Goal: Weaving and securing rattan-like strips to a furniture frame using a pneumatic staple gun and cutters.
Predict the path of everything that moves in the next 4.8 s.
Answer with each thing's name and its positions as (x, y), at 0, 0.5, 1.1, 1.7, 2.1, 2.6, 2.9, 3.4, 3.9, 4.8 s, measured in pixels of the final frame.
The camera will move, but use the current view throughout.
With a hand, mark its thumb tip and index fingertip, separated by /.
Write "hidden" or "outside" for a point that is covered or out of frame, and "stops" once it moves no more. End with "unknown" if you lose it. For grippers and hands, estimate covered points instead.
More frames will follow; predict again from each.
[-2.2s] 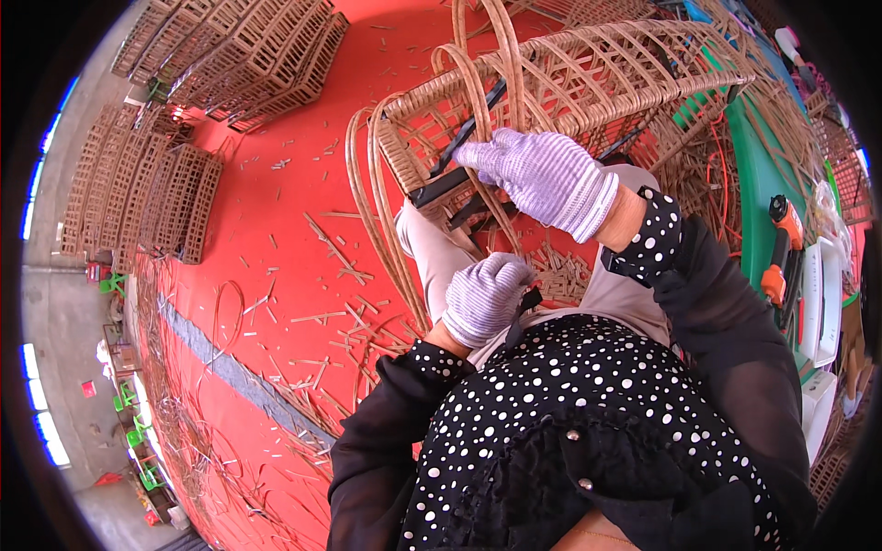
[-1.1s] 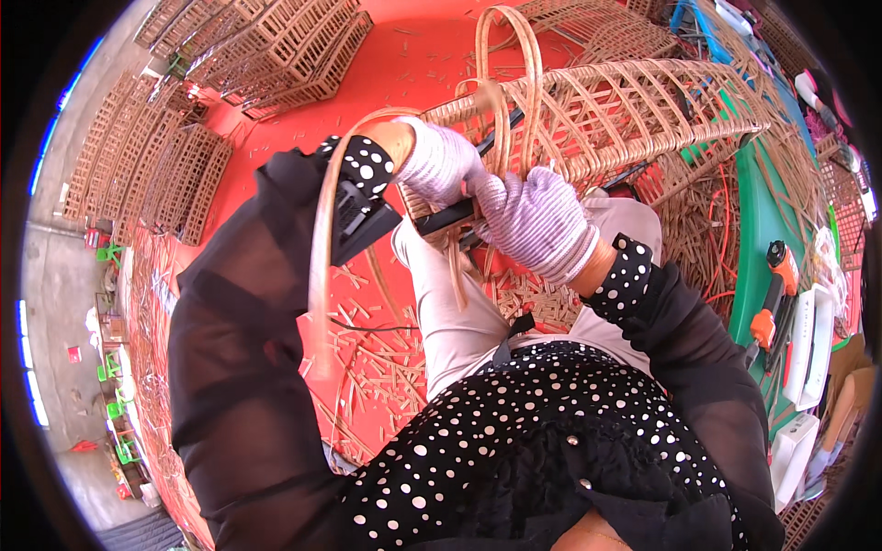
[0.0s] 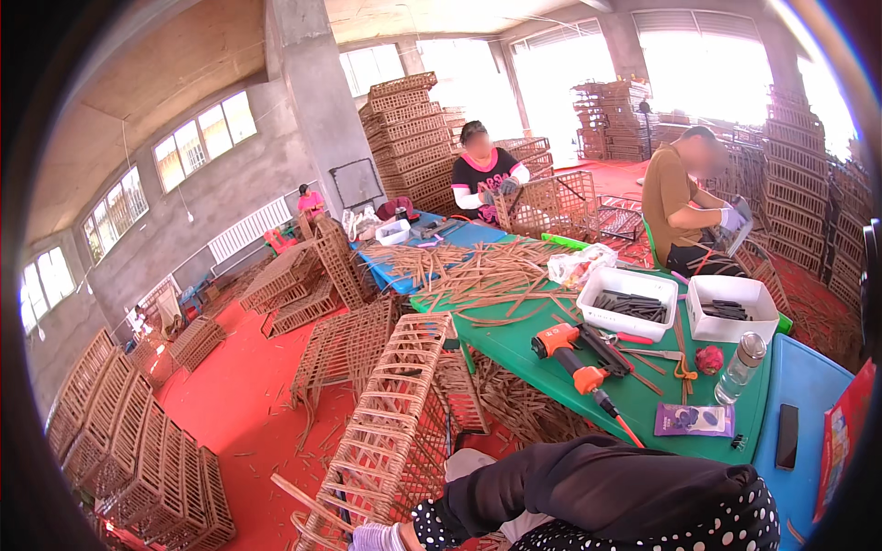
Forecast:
woven rattan basket frame: (393, 420) (398, 413) (397, 412) (373, 462) (367, 472) (361, 486) (358, 490) (356, 496) (352, 500) (347, 504)
left hand: outside outside outside outside outside outside outside/(341, 546) outside stops
right hand: outside outside outside outside outside outside/(361, 550) outside/(350, 549) outside/(344, 545) outside/(338, 536) (371, 536)/(362, 528)

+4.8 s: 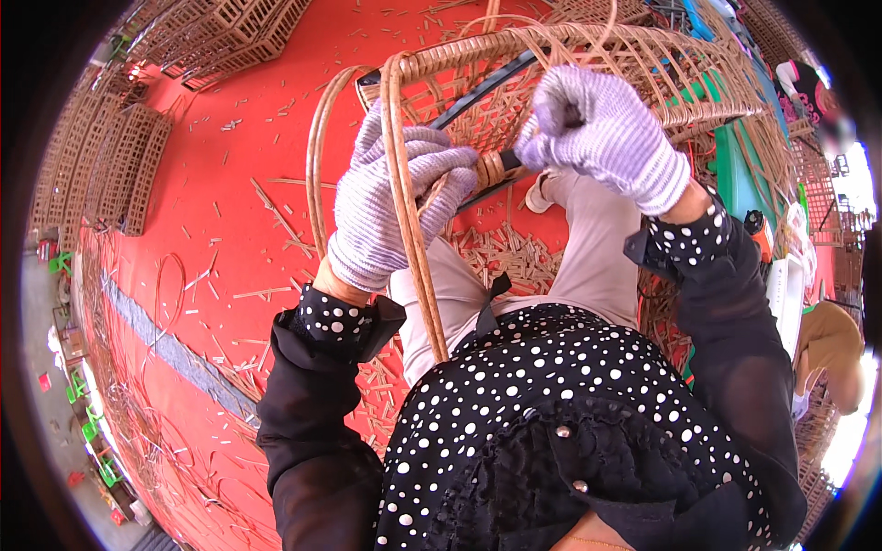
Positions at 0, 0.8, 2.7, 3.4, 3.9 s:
woven rattan basket frame: (565, 83) (594, 73) (594, 76) (596, 82) (600, 75)
left hand: (467, 175)/(467, 160) (502, 179)/(470, 164) (461, 171)/(460, 156) (442, 213)/(462, 175) (471, 190)/(492, 125)
right hand: (532, 151)/(539, 129) (494, 138)/(467, 106) (464, 82)/(464, 80) (462, 89)/(472, 91) (451, 90)/(468, 99)

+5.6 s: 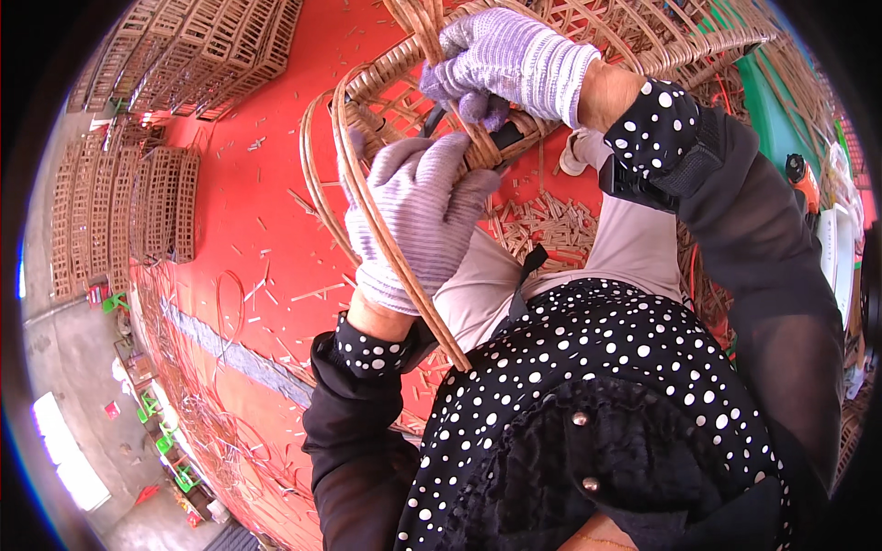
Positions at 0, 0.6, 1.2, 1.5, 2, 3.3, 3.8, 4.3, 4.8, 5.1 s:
woven rattan basket frame: (565, 48) (576, 43) (555, 54) (544, 56) (553, 54) (554, 53) (551, 37) (647, 11) (565, 50) (548, 48)
orange pneumatic staple gun: (802, 186) (802, 186) (802, 186) (802, 186) (802, 186) (802, 186) (802, 186) (802, 186) (807, 197) (785, 138)
left hand: (487, 176)/(461, 145) (477, 169)/(482, 121) (479, 180)/(441, 93) (423, 191)/(422, 140) (444, 165)/(417, 151) (470, 183)/(442, 138) (460, 169)/(489, 117) (440, 177)/(457, 114) (443, 181)/(457, 120) (462, 176)/(488, 112)
right hand: (444, 88)/(445, 94) (473, 105)/(463, 91) (500, 182)/(467, 165) (489, 166)/(455, 150) (482, 169)/(458, 151) (474, 139)/(459, 124) (443, 103)/(424, 83) unknown

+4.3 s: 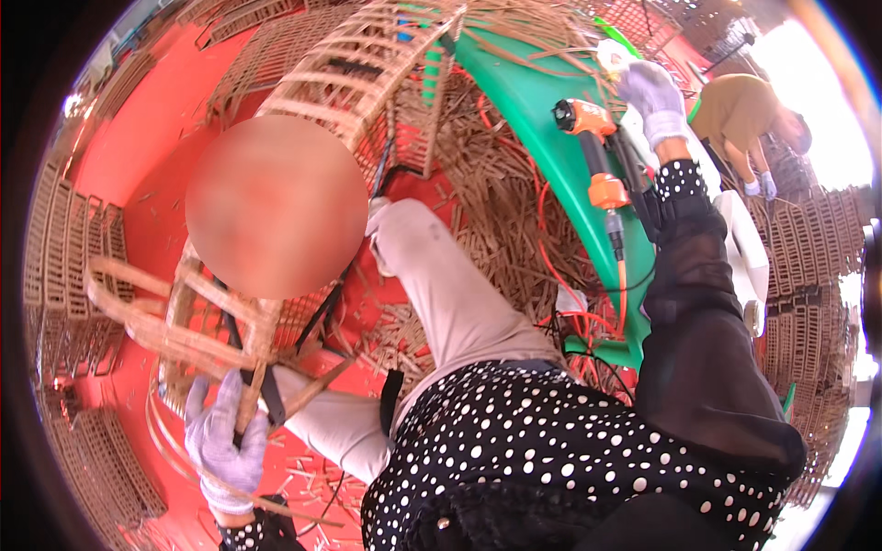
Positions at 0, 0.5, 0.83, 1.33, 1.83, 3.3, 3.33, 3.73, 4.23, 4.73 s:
woven rattan basket frame: (310, 138) (253, 260) (233, 294) (213, 300) (202, 318) (237, 291) (234, 288) (234, 287) (248, 285) (329, 191)
orange pneumatic staple gun: (595, 149) (592, 143) (473, 194) (223, 473) (183, 506) (515, 224) (546, 197) (582, 119) (566, 109) (566, 109)
left hand: (255, 417)/(229, 374) (260, 415)/(235, 372) (267, 406)/(246, 356) (268, 395)/(252, 364) (266, 405)/(246, 377) (280, 410)/(242, 357) (282, 413)/(242, 357) (287, 416)/(243, 357) (291, 434)/(243, 365) (230, 410)/(222, 372)
right hand: (617, 65)/(615, 62) (581, 156)/(593, 133) (585, 183)/(567, 154) (410, 311)/(400, 294) (359, 294)/(353, 278) (591, 169)/(588, 153) (594, 160)/(592, 144) (594, 129)/(610, 109) (587, 95)/(584, 86) (671, 238)/(676, 236)

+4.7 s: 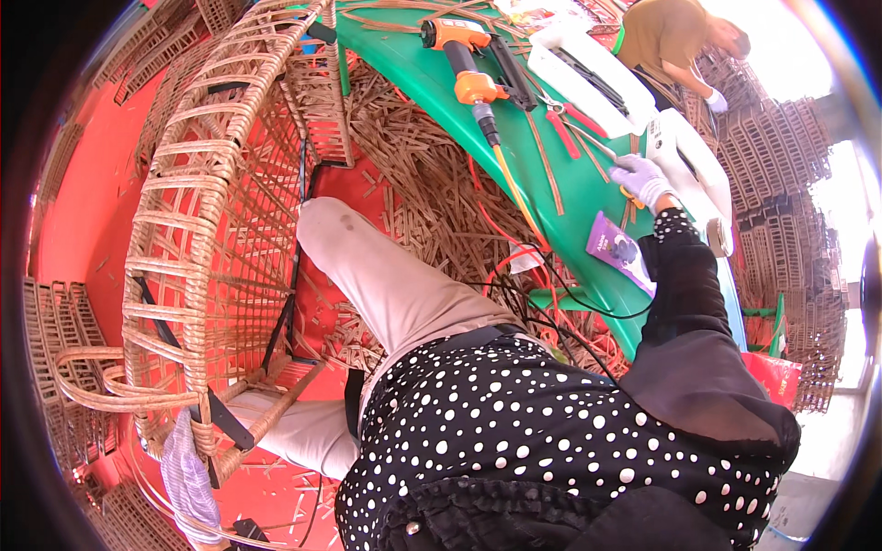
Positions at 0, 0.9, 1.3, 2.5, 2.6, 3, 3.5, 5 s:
woven rattan basket frame: (220, 220) (168, 316) (154, 344) (150, 312) (152, 307) (140, 346) (133, 352) (158, 331)
red-handled cutters: (568, 124) (509, 82) (205, 455) (584, 146) (583, 151) (573, 193) stops
left hand: (199, 450)/(184, 417) (201, 425)/(193, 383) (208, 431)/(202, 391) (205, 412)/(167, 381) (176, 404)/(166, 383) (191, 443)/(177, 429) (195, 504)/(167, 499) (184, 436)/(178, 428)
right hand: (611, 169)/(617, 166) (517, 88)/(496, 53) (252, 384)/(182, 372) (555, 120)/(575, 101) (498, 104)/(503, 81) (280, 461)/(268, 437) (253, 515)/(278, 505) (245, 452)/(216, 434)

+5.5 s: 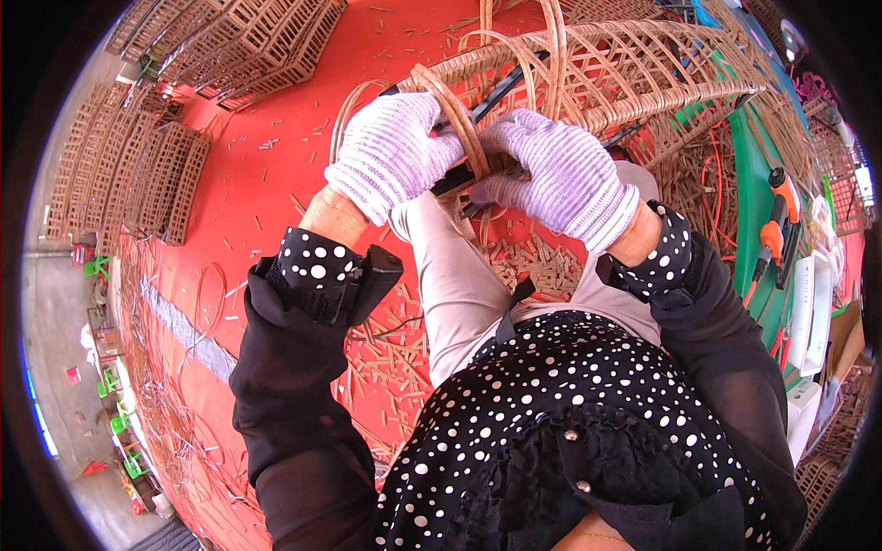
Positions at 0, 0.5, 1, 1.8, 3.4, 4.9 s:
woven rattan basket frame: (586, 85) (579, 87) (569, 94) (556, 98) (569, 96) (566, 92)
left hand: (451, 138)/(446, 123) (444, 164)/(441, 151) (476, 246)/(483, 228) (424, 224)/(418, 210) (435, 153)/(445, 142) (452, 215)/(451, 207)
right hand: (483, 191)/(481, 148) (481, 182)/(441, 138) (479, 184)/(457, 141) (478, 197)/(467, 154) (468, 189)/(460, 164) (649, 134)/(648, 97)

